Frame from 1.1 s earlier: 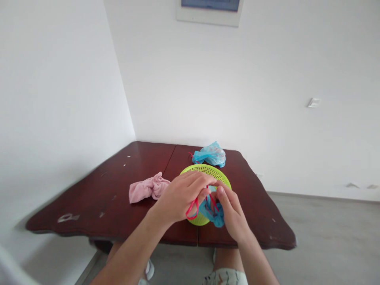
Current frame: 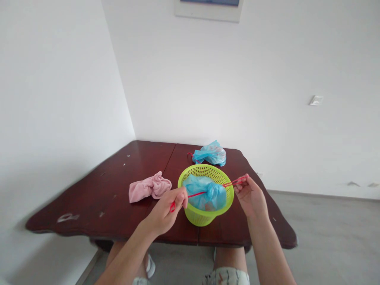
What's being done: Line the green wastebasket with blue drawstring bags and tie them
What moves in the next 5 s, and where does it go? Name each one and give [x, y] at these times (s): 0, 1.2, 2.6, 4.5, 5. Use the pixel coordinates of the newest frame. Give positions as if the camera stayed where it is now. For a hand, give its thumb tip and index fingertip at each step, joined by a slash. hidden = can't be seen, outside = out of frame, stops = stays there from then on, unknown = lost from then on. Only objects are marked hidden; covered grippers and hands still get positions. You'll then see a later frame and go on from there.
blue drawstring bag: [205, 193] [202, 192] [202, 192] [218, 164] [216, 168]
left hand: [183, 194]/[184, 209] [170, 189]/[168, 179] [169, 199]/[170, 187] [208, 158]/[207, 155] [172, 178]/[167, 170]
right hand: [245, 174]/[244, 181] [237, 206]/[236, 189] [243, 195]/[247, 189] unknown

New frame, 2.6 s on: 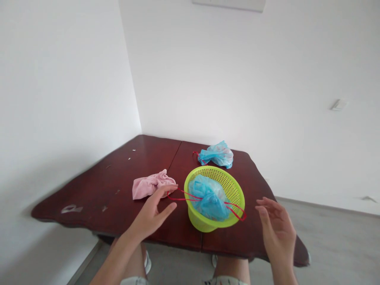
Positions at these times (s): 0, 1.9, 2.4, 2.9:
blue drawstring bag: [208, 198] [225, 167] [222, 170] [222, 170]
pink cloth: [153, 185] [153, 185] [153, 185] [155, 197]
left hand: [175, 203]/[176, 189] [216, 160]/[214, 157] [177, 178]/[172, 168] [155, 203]/[155, 192]

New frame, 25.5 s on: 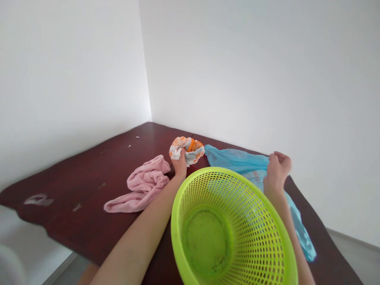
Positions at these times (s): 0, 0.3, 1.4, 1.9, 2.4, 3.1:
blue drawstring bag: [239, 161] [243, 161] [252, 170] stops
orange and white plastic bag: [187, 150] [189, 142] [189, 245] outside hidden hidden
left hand: [182, 149]/[179, 149] [183, 140]/[179, 137] unknown
right hand: [271, 155]/[275, 153] [263, 148]/[261, 147] unknown

